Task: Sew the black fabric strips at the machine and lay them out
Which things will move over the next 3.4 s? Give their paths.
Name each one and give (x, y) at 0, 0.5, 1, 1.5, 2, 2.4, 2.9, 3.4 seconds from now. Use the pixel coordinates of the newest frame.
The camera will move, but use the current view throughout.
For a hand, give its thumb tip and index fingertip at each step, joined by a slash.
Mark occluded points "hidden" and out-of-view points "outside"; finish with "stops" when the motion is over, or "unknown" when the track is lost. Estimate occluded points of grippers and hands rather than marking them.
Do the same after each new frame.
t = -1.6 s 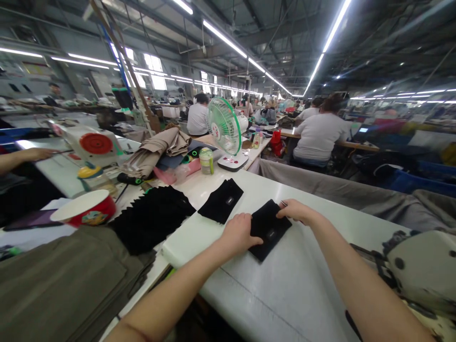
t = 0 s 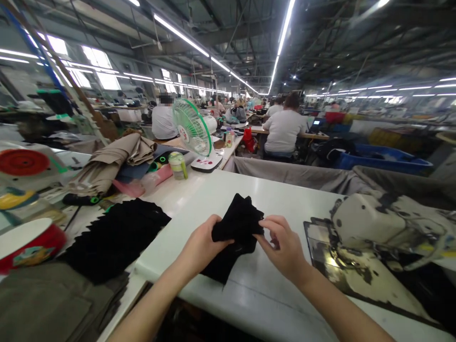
stack of folded black fabric pieces: (239, 222) (263, 250) (274, 257) (283, 255) (282, 259) (283, 265) (284, 269) (297, 311)
left hand: (229, 240)/(222, 230) (238, 267)/(239, 250) (250, 274)/(249, 260) (272, 274)/(258, 265) (259, 274)/(255, 265) (255, 279)/(255, 268) (249, 282)/(253, 265) (253, 320)/(279, 291)
right hand: (260, 234)/(260, 224) (296, 274)/(304, 257) (309, 287)/(320, 283) (318, 289)/(318, 283) (318, 286)/(324, 257) (330, 291)/(324, 278) (320, 290)/(320, 281) (315, 293)/(314, 258)

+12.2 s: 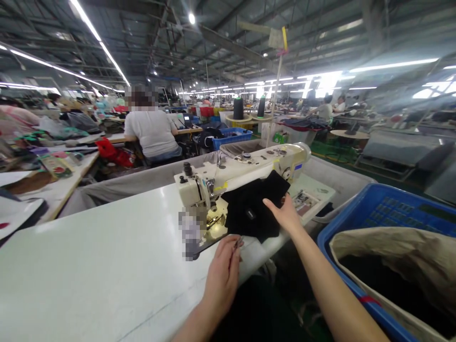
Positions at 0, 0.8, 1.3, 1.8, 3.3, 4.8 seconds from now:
black fabric strip with label: hidden hidden (275, 181) (282, 183) (197, 283) (211, 266)
metal thread snips: (238, 244) (271, 219) (271, 217) (270, 207) (230, 235) (244, 270)
left hand: (236, 247)/(242, 243) (264, 225)/(267, 224) (263, 220)/(267, 219) (266, 209)/(266, 209) (192, 292)/(187, 282) (195, 241)/(192, 241)
right hand: (265, 198)/(277, 190) (277, 186)/(279, 191) (274, 174)/(276, 179) (296, 169)/(296, 175) (221, 237)/(224, 243) (232, 270)/(231, 268)

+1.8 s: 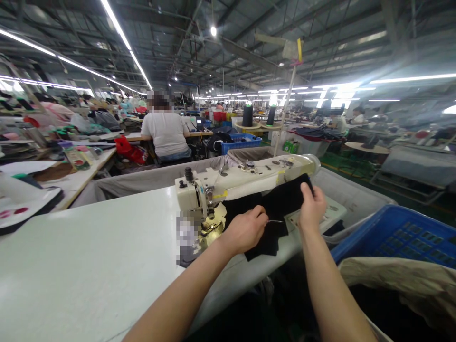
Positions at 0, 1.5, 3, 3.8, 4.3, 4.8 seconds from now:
bundle of black fabric strips: (249, 217) (254, 225) stops
black fabric strip with label: (286, 197) (183, 298) (203, 277) (192, 277) (192, 285) (194, 279)
metal thread snips: (271, 221) (224, 248) (237, 288) (235, 277) (228, 310) (227, 311)
left hand: (266, 223)/(267, 223) (176, 308)/(173, 295) (190, 247)/(187, 246) (182, 238)/(182, 242) (199, 238)/(198, 238) (196, 240)/(198, 241)
right hand: (303, 184)/(303, 190) (214, 250)/(217, 256) (224, 286)/(224, 283) (220, 281)/(223, 283) (214, 310)/(209, 307) (225, 296)/(211, 297)

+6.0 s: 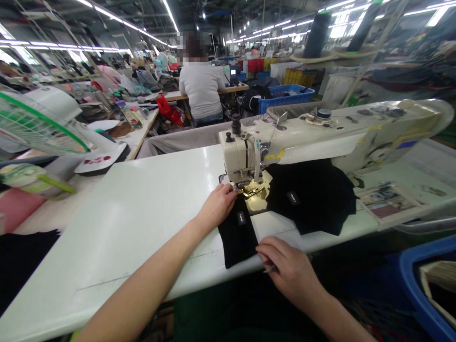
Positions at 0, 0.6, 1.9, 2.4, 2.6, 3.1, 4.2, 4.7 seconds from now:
black fabric strip with label: (237, 232) (237, 224) (229, 194) (225, 185) (223, 180) (220, 175) (177, 198) (177, 198)
black fabric strip with label: hidden hidden (300, 202) (305, 205) (312, 209) (317, 223) (263, 251) (234, 248)
metal thread snips: (269, 269) (270, 274) (300, 228) (333, 209) (350, 211) (360, 221) (306, 252) (276, 262)
left hand: (236, 197)/(238, 197) (242, 226)/(247, 221) (243, 227)/(249, 219) (239, 211)/(244, 206) (237, 205)/(243, 202) (236, 199)/(241, 195) (256, 260)/(252, 250) (222, 212)/(228, 205)
right hand: (271, 256)/(256, 254) (278, 264)/(257, 251) (296, 219)/(287, 208) (317, 200)/(322, 200) (325, 200)/(330, 204) (332, 208)/(338, 211) (273, 243)/(267, 232) (251, 262)/(250, 267)

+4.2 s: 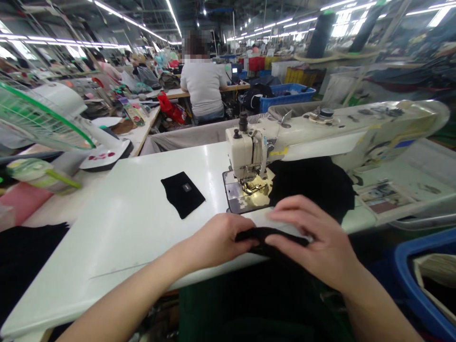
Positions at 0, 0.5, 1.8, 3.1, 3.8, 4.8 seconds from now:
black fabric strip with label: (269, 239) (240, 239) (240, 229) (241, 220) (239, 212) (233, 187)
metal thread snips: (309, 238) (280, 251) (276, 266) (267, 254) (272, 261) (310, 199)
left hand: (262, 247)/(258, 240) (228, 204)/(233, 199) (243, 195)/(242, 197) (240, 192)/(245, 192) (251, 256)/(261, 245) (247, 217)/(253, 212)
right hand: (279, 232)/(273, 221) (256, 251)/(255, 257) (275, 251)/(255, 245) (268, 245)/(259, 245) (275, 253)/(259, 245) (310, 195)/(306, 193)

